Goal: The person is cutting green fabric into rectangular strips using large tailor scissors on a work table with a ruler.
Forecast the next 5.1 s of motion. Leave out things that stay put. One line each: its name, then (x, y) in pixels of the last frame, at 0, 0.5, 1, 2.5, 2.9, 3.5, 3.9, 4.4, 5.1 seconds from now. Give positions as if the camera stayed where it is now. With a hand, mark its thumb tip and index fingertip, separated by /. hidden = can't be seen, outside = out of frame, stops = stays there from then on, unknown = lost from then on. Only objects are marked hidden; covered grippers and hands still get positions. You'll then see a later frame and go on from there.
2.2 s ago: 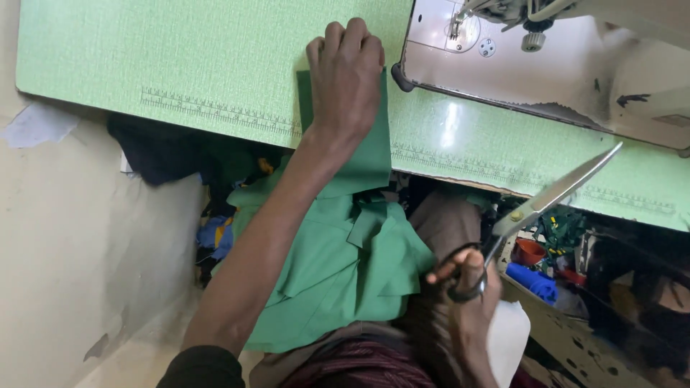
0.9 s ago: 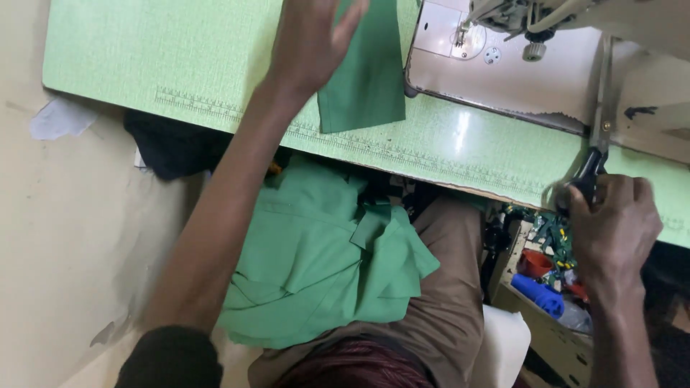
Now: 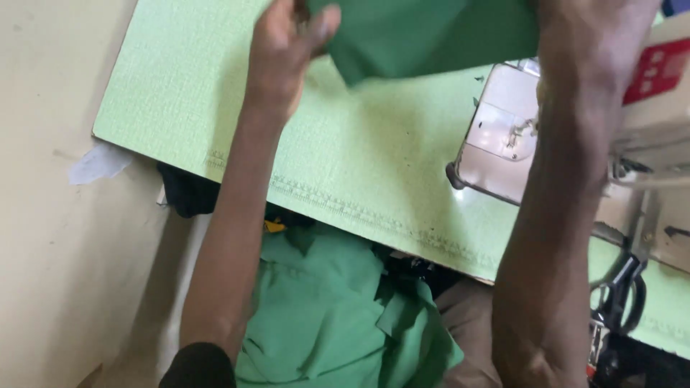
green fabric piece: (426, 32) outside outside hidden hidden hidden hidden hidden hidden
green fabric piece: hidden hidden hidden outside (398, 378) (458, 368) outside (378, 322) (390, 256)
left hand: (336, 20)/outside outside outside unknown
right hand: (465, 16)/(486, 13) outside (473, 54)/(480, 48) outside (385, 375)/(384, 357) outside outside outside outside/(426, 355)

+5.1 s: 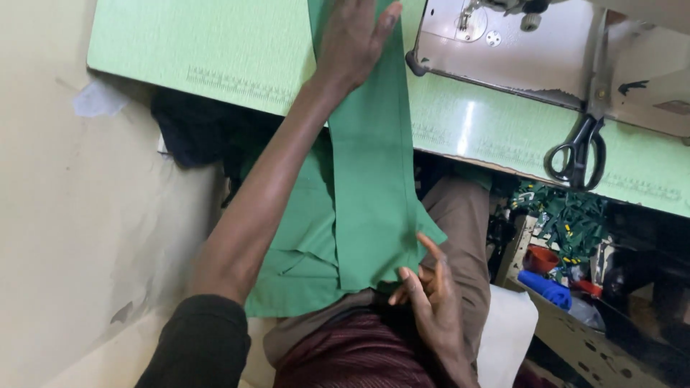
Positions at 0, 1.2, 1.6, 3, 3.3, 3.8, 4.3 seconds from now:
green fabric piece: (372, 151) (369, 64) (366, 68) (396, 64) (384, 69) (401, 83) (412, 84)
right hand: (404, 272)/(416, 238) (397, 127)/(411, 146) (393, 130)/(411, 146) (408, 156)/(408, 117) (470, 131)/(443, 121) (498, 143)/(468, 126) (502, 141)/(476, 127)

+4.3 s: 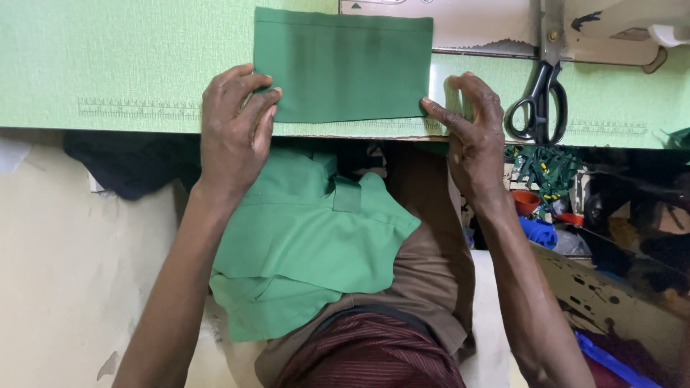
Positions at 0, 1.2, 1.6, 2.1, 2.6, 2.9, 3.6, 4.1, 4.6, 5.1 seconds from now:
large black-handled tailor scissors: (550, 56) (550, 56) (550, 56) (550, 56) (547, 73) (452, 195) (350, 203) (346, 188) (337, 160) (318, 137)
green fabric piece: (344, 67) (348, 66) (348, 69) (351, 70) (367, 68) (358, 66) (343, 71) (347, 70) (350, 68) (351, 67)
left hand: (271, 101)/(276, 92) (267, 93)/(275, 86) (258, 93)/(273, 84) (271, 103)/(266, 100) (313, 124)/(309, 117) (307, 123)/(303, 121) (287, 146)/(298, 134) (311, 131)/(302, 154) (311, 135)/(309, 155) (312, 135)/(310, 154)
right hand: (456, 110)/(425, 102) (449, 108)/(427, 104) (448, 110)/(424, 104) (436, 109)/(423, 103) (525, 135)/(541, 126) (433, 245)/(434, 247) (355, 258)/(367, 260) (349, 242)/(370, 252) (341, 215)/(354, 227) (325, 181)/(342, 204)

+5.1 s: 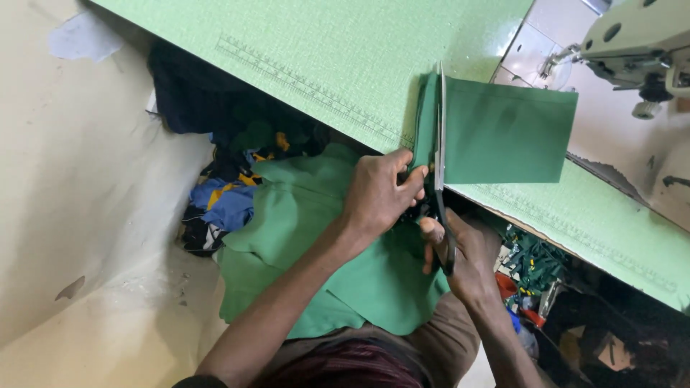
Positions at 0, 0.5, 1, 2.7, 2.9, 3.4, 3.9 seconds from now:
large black-handled tailor scissors: (439, 178) (492, 247) (480, 271) (453, 201) (452, 192) (450, 176) (445, 178)
green fabric piece: (500, 133) (507, 168) (473, 108) hidden (451, 108) (452, 115) (450, 122)
left hand: (426, 171)/(412, 185) (481, 141)/(507, 94) (417, 110)/(406, 47) unknown
right hand: (423, 218)/(420, 244) (479, 289)/(453, 295) (462, 309)/(443, 324) (432, 255)/(421, 266) (430, 244)/(426, 259) (422, 231)/(421, 248) (416, 230)/(423, 250)

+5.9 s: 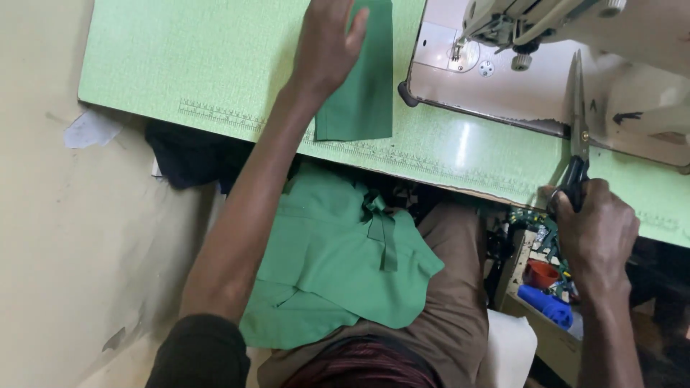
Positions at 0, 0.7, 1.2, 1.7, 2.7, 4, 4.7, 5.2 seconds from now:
green fabric piece: hidden (337, 118) outside outside outside hidden hidden hidden
green fabric piece: hidden hidden hidden hidden hidden (436, 352) (372, 186) (372, 189)
right hand: (546, 194)/(577, 191) (368, 112)/(360, 105) outside (407, 136)/(411, 134) (394, 294)/(398, 268) (458, 371)/(451, 311) (422, 271)/(420, 258) (410, 297)/(425, 254)

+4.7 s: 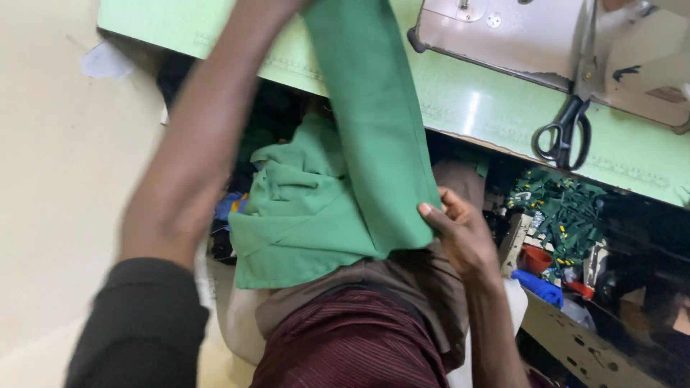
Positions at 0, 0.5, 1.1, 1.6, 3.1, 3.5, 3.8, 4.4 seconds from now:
green fabric piece: (377, 124) (377, 125) (379, 73) (378, 35) (401, 48) (403, 53) (412, 63) (417, 62)
left hand: (350, 63)/(342, 39) outside (399, 160)/(401, 145) outside outside (352, 48)/outside (352, 79)/(350, 67) (354, 67)/(350, 61)
right hand: (421, 207)/(420, 196) (409, 227)/(425, 194) (435, 143)/(446, 103) (406, 105)/(417, 114) (354, 149)/(373, 90) (467, 122)/(456, 100) (495, 122)/(472, 108) (497, 121)/(475, 110)

